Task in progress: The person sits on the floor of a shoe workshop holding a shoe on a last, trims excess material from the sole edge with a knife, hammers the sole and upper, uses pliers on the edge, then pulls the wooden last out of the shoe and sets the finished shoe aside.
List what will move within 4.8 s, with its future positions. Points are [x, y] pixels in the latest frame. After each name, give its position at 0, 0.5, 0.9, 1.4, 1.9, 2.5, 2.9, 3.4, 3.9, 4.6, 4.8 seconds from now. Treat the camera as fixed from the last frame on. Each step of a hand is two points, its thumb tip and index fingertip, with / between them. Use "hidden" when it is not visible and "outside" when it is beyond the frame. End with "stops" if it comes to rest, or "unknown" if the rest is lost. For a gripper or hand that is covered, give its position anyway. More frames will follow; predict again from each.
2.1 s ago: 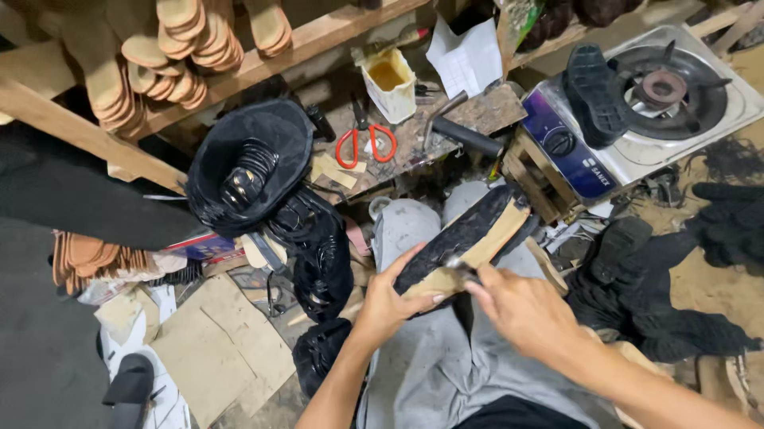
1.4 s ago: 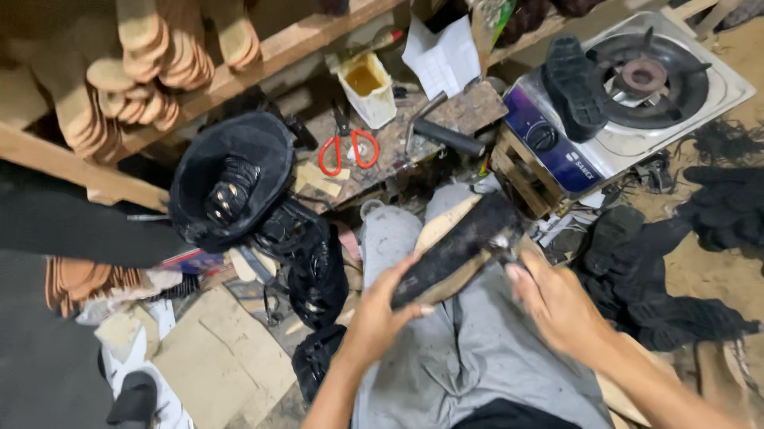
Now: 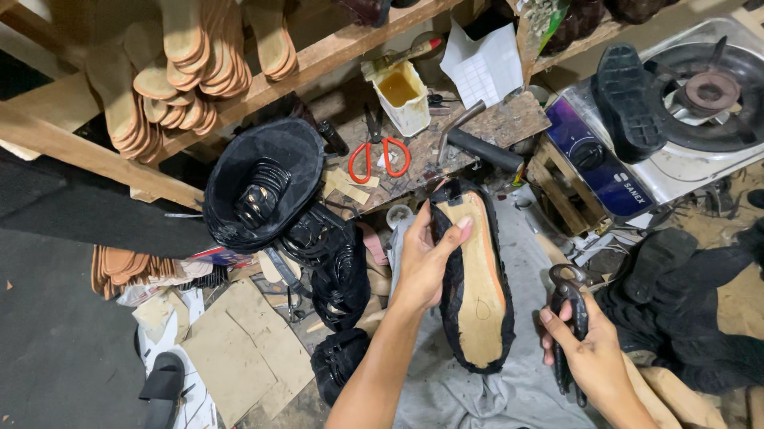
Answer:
black shoe on a wooden last: [475, 280] [490, 275] [510, 295] [504, 309] [493, 277] [495, 290] [496, 295] [491, 293] [489, 291] [489, 287] [496, 281]
black-handled metal pincers: [571, 316] [573, 320] [588, 293] [552, 273] [538, 250] [536, 266] [538, 263] [542, 262] [545, 260] [539, 264] [553, 322]
left hand: [469, 225]/[457, 191] [513, 256]/[489, 197] [530, 252]/[535, 214] [515, 246]/[520, 219] [504, 227]/[509, 198] [507, 244]/[512, 207] [509, 246]/[523, 210] [514, 240]/[529, 211] [515, 240]/[531, 212] [512, 240]/[520, 202] [503, 266]/[494, 214]
right hand: [545, 313]/[561, 317] [547, 315]/[567, 320] [591, 328]/[587, 302] [586, 313]/[575, 284] [571, 281]/[561, 258] [566, 296]/[561, 276] [556, 293]/[560, 274] [560, 292]/[558, 273] [552, 283]/[556, 272] [547, 295]/[556, 281] [536, 337]/[539, 338]

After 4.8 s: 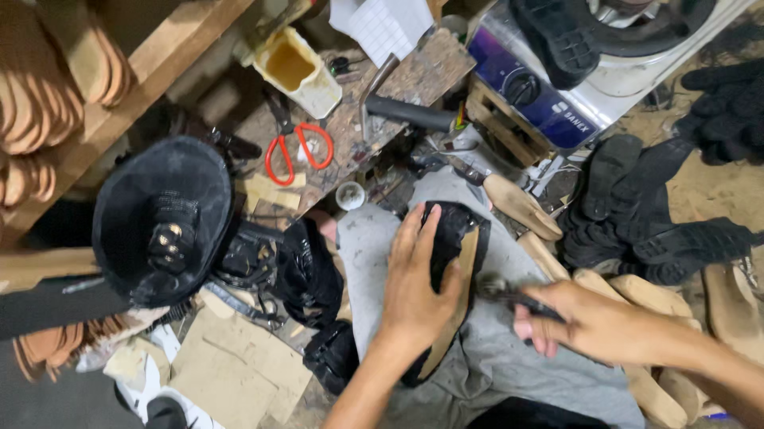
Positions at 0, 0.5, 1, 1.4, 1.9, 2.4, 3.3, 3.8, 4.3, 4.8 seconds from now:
black shoe on a wooden last: [456, 286] [456, 319] [460, 330] [444, 322] [397, 250] [393, 293] [395, 310] [397, 300] [404, 306] [412, 286]
black-handled metal pincers: [525, 303] [525, 413] [525, 413] [525, 413] [492, 394] [477, 397] [409, 387] [410, 364] [431, 371] [440, 345]
left hand: [459, 265]/[435, 210] [441, 268]/[422, 236] [475, 299]/[438, 242] [433, 281]/[381, 225] [367, 280]/[311, 269] [369, 346]/[349, 321] [372, 362]/[361, 345] [383, 333]/[365, 296] [391, 348]/[375, 309] [400, 318]/[391, 274]
right hand: [512, 328]/[515, 321] [516, 326]/[508, 301] [472, 265]/[462, 240] [527, 289]/[518, 264] [504, 394]/[496, 377] [473, 403]/[474, 391] [408, 371]/[423, 360] [415, 352]/[429, 339] [452, 359]/[459, 342] [467, 334]/[461, 319]

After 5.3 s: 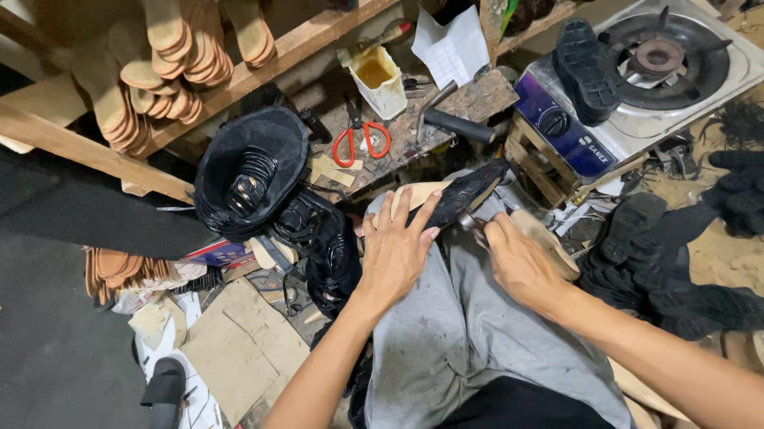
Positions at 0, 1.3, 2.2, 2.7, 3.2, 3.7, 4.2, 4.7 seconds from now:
black shoe on a wooden last: [448, 203] [430, 260] [426, 264] [423, 265] [423, 261] [403, 265] [404, 246] [391, 252]
black-handled metal pincers: [479, 231] [442, 204] [476, 216] [486, 219] [516, 253] [533, 246] [466, 291] [457, 288]
left hand: [433, 230]/[435, 189] [413, 244]/[397, 201] [372, 209]/[393, 226] [358, 214]/[387, 220] [401, 248]/[381, 211] [339, 255]/[325, 228] [387, 251]/[369, 215] [397, 266]/[387, 227]
right hand: [493, 251]/[489, 235] [422, 249]/[444, 222] [459, 253]/[474, 230] [473, 235]/[475, 227] [504, 255]/[512, 253] [522, 253]/[530, 250] [462, 311]/[457, 311] [446, 297]/[441, 304]

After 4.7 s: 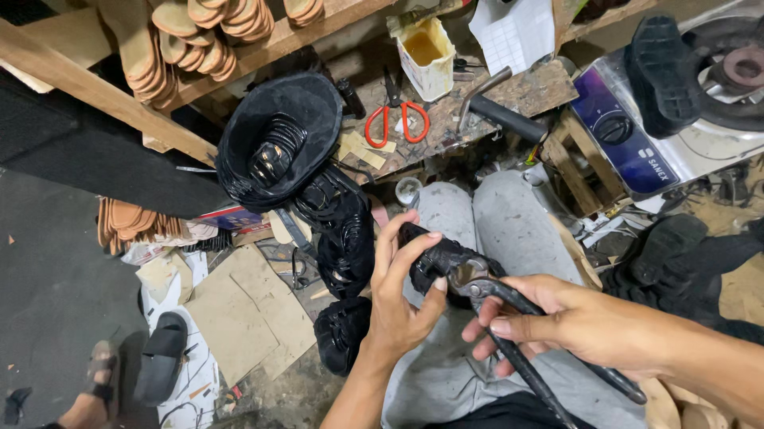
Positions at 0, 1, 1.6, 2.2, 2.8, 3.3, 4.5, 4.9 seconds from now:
black shoe on a wooden last: [436, 262] [424, 228] [429, 234] [443, 230] [438, 184] [445, 182] [444, 212] [446, 221]
black-handled metal pincers: [513, 319] [490, 269] [497, 273] [515, 170] [544, 52] [484, 149] [486, 178] [477, 242]
left hand: [440, 278]/[436, 235] [428, 242]/[419, 203] [436, 251]/[427, 208] [415, 221]/[405, 190] [406, 194]/[391, 162] [418, 182]/[401, 149] [415, 205]/[418, 170] [421, 235]/[425, 197]
right hand: [493, 322]/[483, 327] [475, 272]/[466, 291] [476, 266]/[471, 288] [514, 189]/[528, 191] [549, 71]/[548, 48] [455, 208]/[483, 159] [458, 229]/[475, 189] [527, 264]/[496, 241]

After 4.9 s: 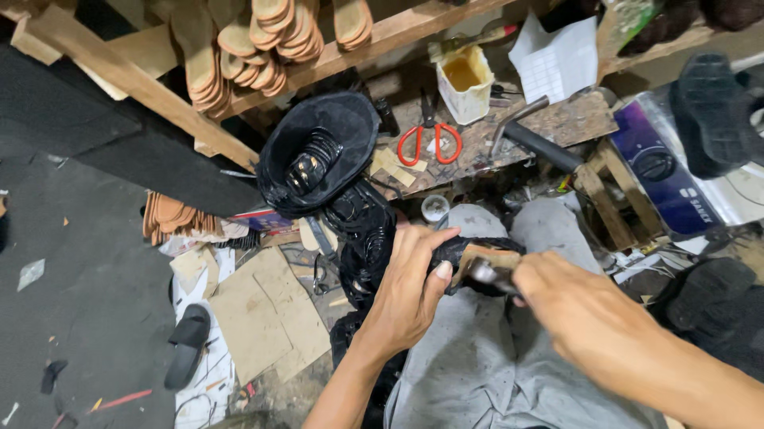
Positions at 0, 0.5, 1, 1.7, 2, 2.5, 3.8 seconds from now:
black shoe on a wooden last: [472, 257] [466, 256] [474, 260] [480, 267] [487, 274] [487, 281] [480, 293]
black-handled metal pincers: [501, 280] [485, 281] [483, 285] [482, 297] [484, 301] [486, 312] [471, 341]
left hand: [445, 269]/[453, 232] [446, 272]/[451, 237] [449, 277]/[456, 240] [451, 285]/[455, 253] [453, 297]/[460, 264] [460, 309]/[462, 272] [455, 321]/[454, 286]
right hand: [551, 308]/[521, 281] [509, 298]/[500, 268] [521, 307]/[500, 276] [498, 320]/[503, 302] [502, 327]/[507, 304] [495, 349]/[505, 326] [479, 360]/[488, 347]

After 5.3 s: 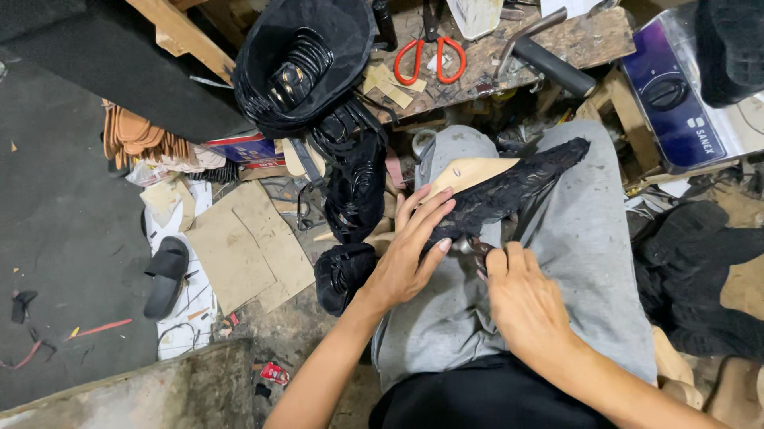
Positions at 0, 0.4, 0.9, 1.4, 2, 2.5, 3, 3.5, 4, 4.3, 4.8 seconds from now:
black shoe on a wooden last: [492, 191] [495, 192] [497, 189] [504, 185] [515, 178] [517, 174] [523, 169] [535, 158] [510, 149] [517, 150] [537, 140]
black-handled metal pincers: [480, 251] [483, 248] [488, 241] [503, 229] [519, 216] [531, 211] [539, 202] [555, 204] [565, 294] stops
metal hammer with black grip: [544, 62] [544, 62] [544, 62] [544, 62] [544, 62] [544, 62] [544, 62] [544, 62] [544, 62] [541, 51] [687, 101]
left hand: [448, 245]/[454, 202] [454, 238]/[457, 198] [460, 231]/[464, 191] [472, 225]/[477, 181] [488, 212]/[498, 166] [500, 203]/[511, 156] [510, 189]/[521, 144] [526, 180]/[537, 136] [522, 161]/[532, 119] [512, 190]/[517, 123] [531, 161]/[543, 114]
right hand: [503, 285]/[500, 267] [507, 281]/[504, 263] [513, 278]/[509, 259] [522, 264]/[523, 250] [535, 249]/[539, 240] [544, 240]/[549, 230] [557, 237]/[559, 220] [547, 228]/[567, 222] [571, 194]/[559, 187] [558, 63]/[580, 26] [661, 110]/[688, 79]

